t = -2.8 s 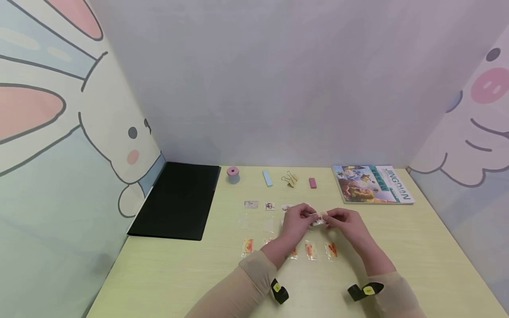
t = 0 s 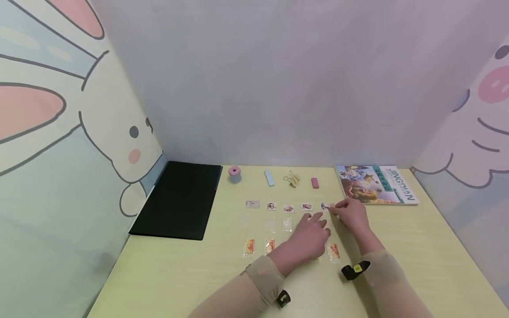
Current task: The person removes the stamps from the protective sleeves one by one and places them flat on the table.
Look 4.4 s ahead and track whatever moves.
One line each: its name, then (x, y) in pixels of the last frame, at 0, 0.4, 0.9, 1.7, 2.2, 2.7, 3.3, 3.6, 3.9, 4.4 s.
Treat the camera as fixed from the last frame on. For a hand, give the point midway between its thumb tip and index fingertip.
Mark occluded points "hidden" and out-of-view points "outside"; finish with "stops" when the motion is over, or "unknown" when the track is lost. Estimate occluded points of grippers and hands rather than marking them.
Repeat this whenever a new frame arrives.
orange stamp: (250, 246) (250, 246) (250, 246) (250, 246) (250, 247) (249, 245) (251, 239) stops
clear plastic sleeve: (249, 249) (249, 249) (249, 249) (249, 249) (249, 249) (248, 247) (250, 240) stops
left hand: (328, 243) (329, 242) (320, 232) (245, 238) (244, 247) (244, 248) (246, 237) stops
right hand: (336, 210) (336, 212) (329, 208) (253, 237) (248, 246) (247, 247) (248, 235) (254, 232) (254, 235) (254, 237)

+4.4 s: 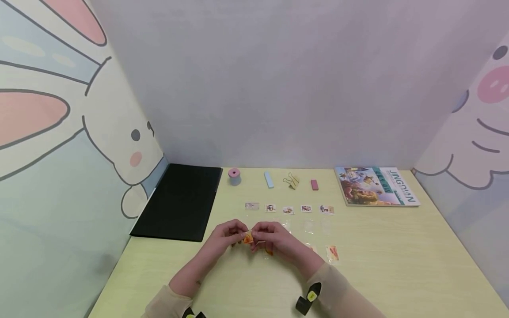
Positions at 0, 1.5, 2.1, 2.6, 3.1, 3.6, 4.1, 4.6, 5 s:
orange stamp: (248, 238) (249, 239) (248, 237) (258, 230) (251, 232) (245, 234) (244, 233) hidden hidden
clear plastic sleeve: (247, 239) (247, 240) (245, 240) (245, 242) (244, 252) (243, 254) (241, 253) hidden hidden
left hand: (245, 235) (247, 239) (245, 238) (242, 243) (238, 255) (237, 256) (237, 254) (252, 248) (261, 250)
right hand: (252, 239) (255, 237) (252, 236) (260, 228) (256, 235) (252, 237) (256, 231) (268, 242) (270, 248)

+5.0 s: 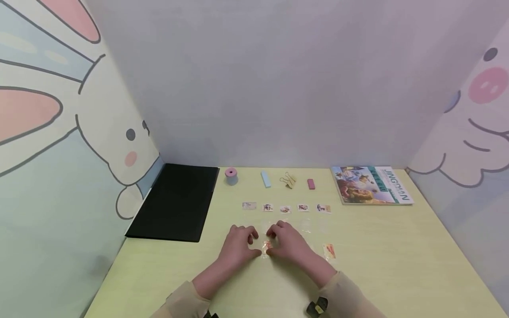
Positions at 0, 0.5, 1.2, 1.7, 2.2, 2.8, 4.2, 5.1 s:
orange stamp: (267, 247) (267, 247) (265, 248) (264, 244) (262, 239) (262, 242) (262, 237) (266, 228)
clear plastic sleeve: (266, 250) (265, 248) (265, 249) (263, 244) (261, 240) (261, 243) (259, 239) (261, 250)
left hand: (259, 249) (264, 251) (264, 251) (263, 242) (262, 236) (264, 240) (259, 238) (257, 254)
right hand: (268, 247) (268, 249) (269, 250) (266, 243) (267, 234) (269, 239) (267, 238) (271, 232)

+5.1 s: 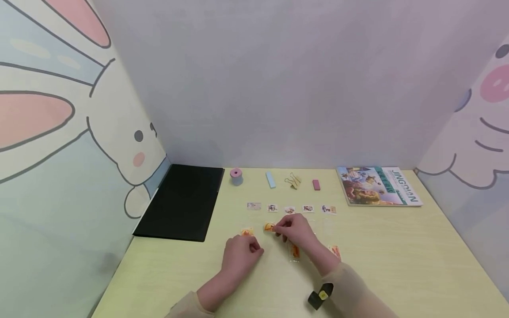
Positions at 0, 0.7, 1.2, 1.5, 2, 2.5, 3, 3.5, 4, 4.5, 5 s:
orange stamp: (295, 251) (295, 251) (295, 251) (295, 251) (295, 251) (295, 251) (293, 249) (294, 247) (291, 244) (286, 241) (285, 242)
clear plastic sleeve: (295, 254) (295, 254) (295, 254) (295, 254) (295, 254) (295, 254) (292, 252) (293, 249) (291, 245) (285, 243) (285, 242)
left hand: (261, 254) (262, 257) (262, 257) (262, 257) (266, 252) (286, 247) (288, 251) (288, 252) (288, 244) (285, 238) (285, 238)
right hand: (275, 232) (277, 238) (276, 238) (276, 238) (282, 232) (292, 244) (295, 249) (294, 250) (291, 241) stops

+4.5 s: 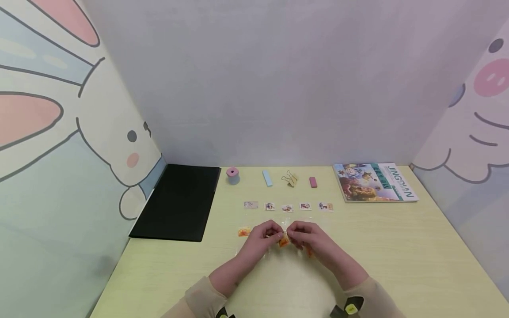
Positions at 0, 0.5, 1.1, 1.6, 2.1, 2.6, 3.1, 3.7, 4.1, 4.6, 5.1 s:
orange stamp: (284, 240) (283, 241) (281, 239) (286, 238) (288, 226) (284, 232) (284, 233) (284, 232) (284, 228) hidden hidden
clear plastic sleeve: (283, 242) (282, 242) (280, 241) (281, 245) (283, 249) (285, 252) (287, 253) (287, 252) hidden hidden hidden
left hand: (283, 237) (283, 238) (280, 238) (280, 243) (280, 251) (281, 255) (282, 257) (283, 254) (298, 250) (310, 250) (311, 253)
right hand: (289, 237) (289, 237) (285, 237) (290, 236) (295, 229) (291, 236) (291, 236) (294, 233) (306, 236) (313, 249) (315, 253)

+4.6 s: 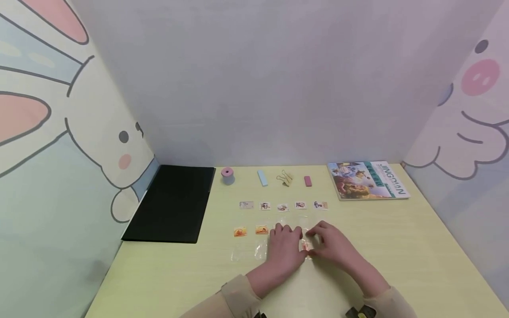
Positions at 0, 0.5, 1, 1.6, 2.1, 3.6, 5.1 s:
orange stamp: (306, 247) (306, 247) (307, 247) (306, 239) (301, 237) (301, 238) (305, 240)
clear plastic sleeve: (306, 250) (306, 249) (306, 249) (306, 241) (301, 239) (298, 242) (301, 246)
left hand: (306, 248) (307, 252) (306, 249) (305, 239) (303, 234) (302, 237) (303, 246)
right hand: (309, 248) (311, 251) (310, 251) (311, 238) (310, 235) (308, 236) (310, 241)

